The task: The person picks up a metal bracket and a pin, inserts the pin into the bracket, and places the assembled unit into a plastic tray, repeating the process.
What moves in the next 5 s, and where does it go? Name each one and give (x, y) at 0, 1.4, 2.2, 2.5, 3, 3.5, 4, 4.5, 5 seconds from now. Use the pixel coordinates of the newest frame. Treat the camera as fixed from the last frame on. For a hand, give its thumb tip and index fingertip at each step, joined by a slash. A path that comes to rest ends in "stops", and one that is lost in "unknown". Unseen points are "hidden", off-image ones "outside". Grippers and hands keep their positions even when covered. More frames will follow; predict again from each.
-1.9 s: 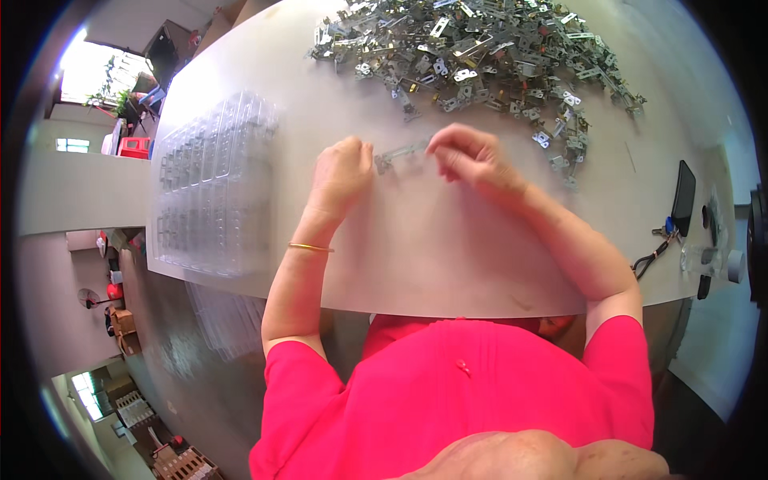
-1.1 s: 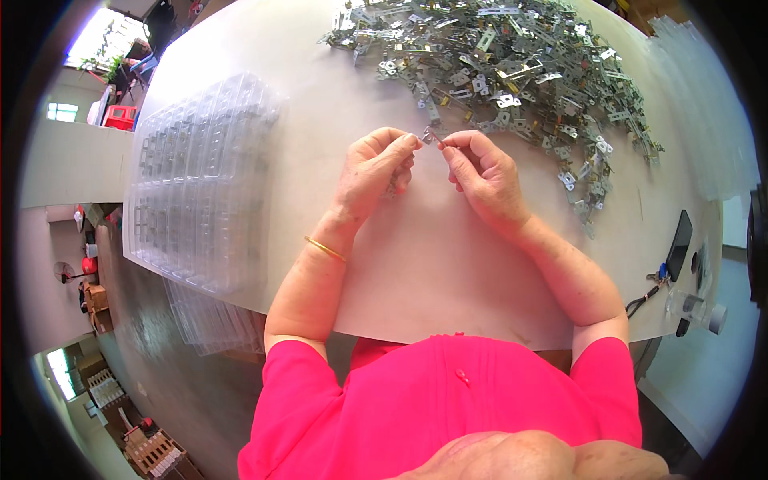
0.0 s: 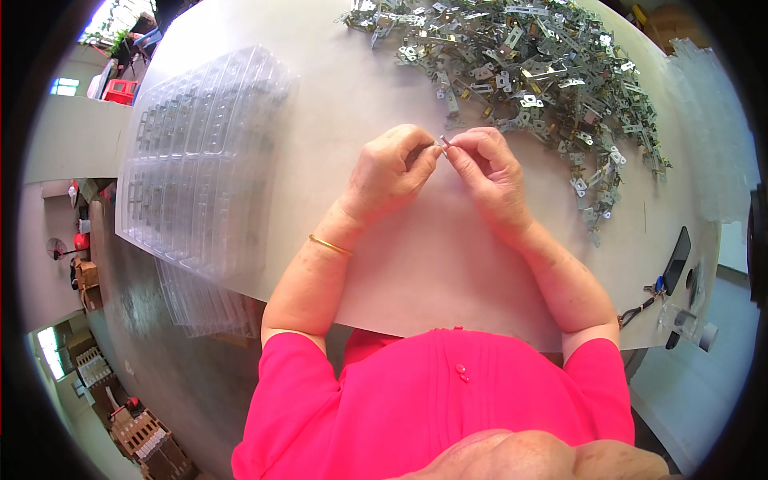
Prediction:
slotted silver metal bracket: (434, 146) (442, 144) (450, 150) (447, 144) (434, 129) (410, 119) (424, 138) (426, 133) (428, 134)
thin metal pin: (445, 142) (443, 136) (485, 133) (453, 149) (468, 124) (468, 132) (444, 140) stops
left hand: (435, 146)/(430, 143) (430, 147)/(425, 147) (438, 144)/(435, 155) (437, 141)/(434, 151) (403, 134)/(428, 104) (395, 116)/(416, 122) (421, 134)/(424, 150) (417, 133)/(413, 143) (420, 136)/(412, 141)
right hand: (452, 153)/(450, 145) (459, 152)/(446, 140) (481, 140)/(475, 140) (457, 161)/(459, 158) (480, 130)/(473, 127) (471, 136)/(463, 133) (456, 150)/(451, 152) stops

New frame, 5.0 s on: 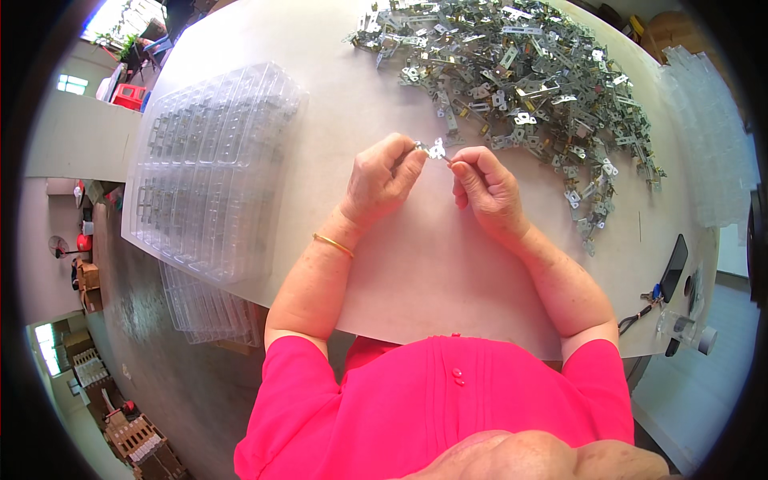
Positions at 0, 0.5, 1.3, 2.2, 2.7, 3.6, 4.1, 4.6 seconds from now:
slotted silver metal bracket: (430, 150) (434, 159) (413, 162) (416, 163) (427, 162) (417, 167) (428, 166) (435, 166)
thin metal pin: (446, 160) (444, 165) (446, 150) (444, 151) (427, 145) (424, 147) (441, 130) (446, 133)
left hand: (422, 152)/(414, 157) (433, 164)/(425, 163) (414, 145)/(420, 164) (415, 149)/(420, 165) (417, 159)/(415, 169) (422, 167)/(413, 167) (427, 158)/(435, 162) (436, 168)/(445, 160)
right hand: (456, 167)/(454, 168) (449, 174)/(448, 162) (454, 163)/(451, 157) (453, 163)/(451, 162) (448, 166)/(426, 156) (435, 156)/(431, 152) (451, 145)/(442, 145) (459, 144)/(453, 135)

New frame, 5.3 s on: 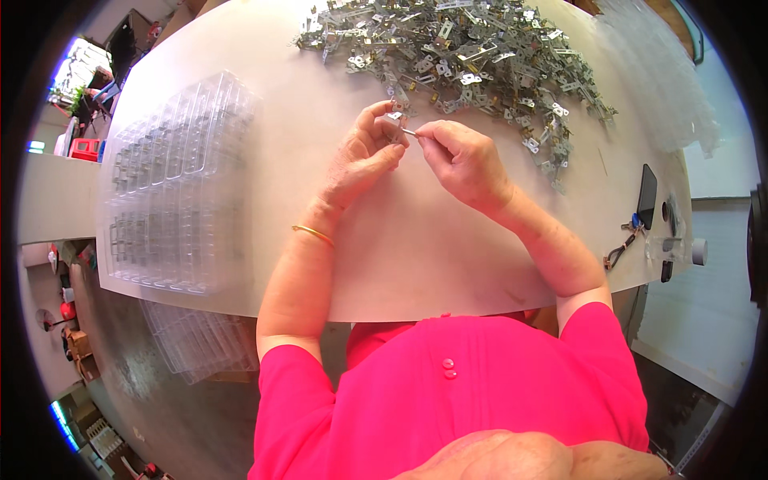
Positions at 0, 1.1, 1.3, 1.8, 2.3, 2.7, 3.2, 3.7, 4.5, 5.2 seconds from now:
slotted silver metal bracket: (395, 124) (430, 143) (432, 140) (399, 128) (147, 206) (161, 211) (165, 206) hidden hidden hidden
thin metal pin: (409, 132) (436, 128) (437, 119) (452, 106) (433, 118) (434, 120) (440, 113) (406, 146) (390, 165) (392, 162)
left hand: (402, 147)/(398, 105) (421, 165)/(430, 139) (423, 156)/(423, 137) (396, 133)/(387, 127) (152, 212)/(147, 209) (159, 215)/(154, 217) (161, 211)/(160, 214) (284, 129)/(282, 127) (393, 93)/(391, 76) (387, 91)/(392, 85)
right hand: (428, 143)/(425, 136) (444, 132)/(435, 127) (446, 129)/(437, 124) (457, 117)/(451, 109) (442, 128)/(436, 121) (443, 129)/(436, 121) (453, 124)/(445, 113) (420, 148)/(417, 144) (408, 167)/(404, 162) (408, 165)/(405, 161)

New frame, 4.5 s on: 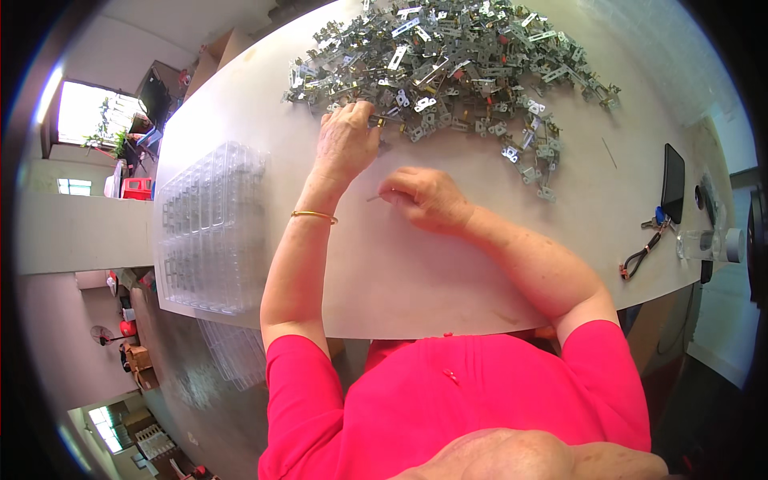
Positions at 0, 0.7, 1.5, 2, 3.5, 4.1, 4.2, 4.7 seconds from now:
thin metal pin: (373, 198) (374, 195) (399, 138) (406, 155) (401, 154) (415, 154) stops
slotted silver metal bracket: hidden (376, 121) (382, 145) (396, 155) (384, 154) (403, 169) (400, 169) (394, 179)
left hand: (374, 127)/(369, 112) (367, 127)/(371, 120) (358, 147)/(363, 143) (377, 164)/(383, 163) (381, 162)/(382, 169) (404, 174)/(392, 173) (400, 172)/(388, 172) (228, 228)/(227, 221)
right hand: (390, 197)/(386, 193) (390, 196)/(387, 192) (403, 162)/(398, 155) (416, 163)/(410, 158) (411, 166)/(407, 161) (423, 160)/(416, 158) stops

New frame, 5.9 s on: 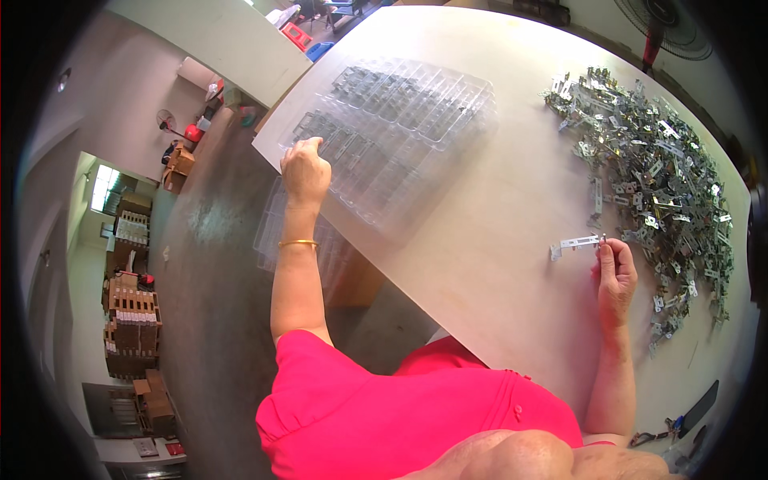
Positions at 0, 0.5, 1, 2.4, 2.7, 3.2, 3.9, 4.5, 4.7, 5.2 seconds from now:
thin metal pin: (604, 238) (603, 238) (603, 237) (602, 232) (607, 235) (592, 234) (589, 234) (606, 241) (593, 250) (614, 236)
slotted silver metal bracket: (578, 244) (578, 243) (578, 242) (592, 247) (578, 234) (578, 230) (583, 239) (581, 263) (579, 247) (592, 229)
left hand: (312, 154)/(319, 139) (315, 157)/(319, 145) (318, 155)/(322, 148) (588, 250)/(592, 238) (580, 222)/(583, 228) (578, 220)/(584, 223) (581, 237)/(580, 227) (582, 255)/(575, 249) (580, 235)/(572, 235) (581, 221)/(592, 215)

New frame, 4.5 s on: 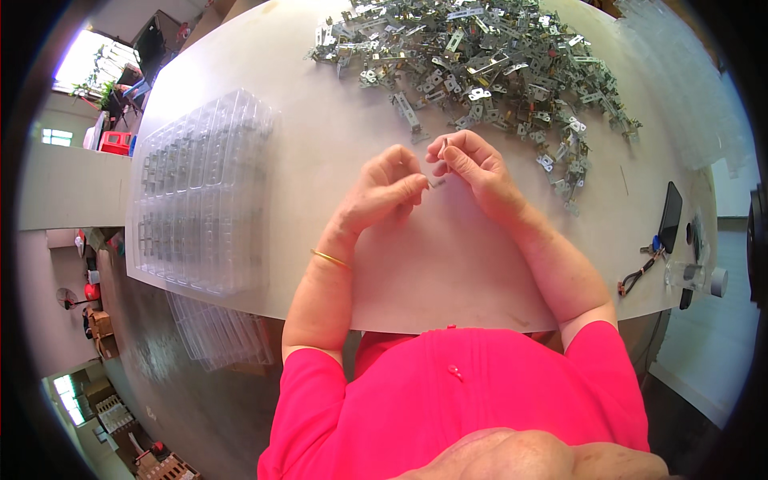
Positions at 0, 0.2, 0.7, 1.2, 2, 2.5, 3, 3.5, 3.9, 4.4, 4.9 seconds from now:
thin metal pin: (443, 146) (433, 164) (449, 135) (434, 148) (425, 152) (434, 157) (437, 141) (427, 149) (423, 152) (434, 150) (440, 139)
slotted silver metal bracket: (432, 184) (418, 171) (420, 145) (401, 152) (409, 154) (425, 161) (394, 171) (401, 167) (427, 166) (426, 169) (430, 161)
left hand: (426, 177)/(418, 175) (411, 160)/(405, 165) (399, 148)/(411, 132) (391, 145)/(406, 159) (408, 153)/(411, 165) (427, 167)/(419, 168) (395, 143)/(407, 163) (401, 148)/(410, 167) (422, 168)/(419, 176) (428, 179)/(417, 179) (415, 169)/(426, 162)
right hand: (447, 150)/(440, 155) (439, 170)/(437, 167) (460, 139)/(452, 139) (441, 155)/(436, 157) (436, 161)/(434, 162) (439, 165)/(436, 161) (446, 152)/(441, 149) (437, 159)/(432, 158) (442, 157)/(429, 151) (441, 156)/(432, 145) (449, 147)/(441, 141)

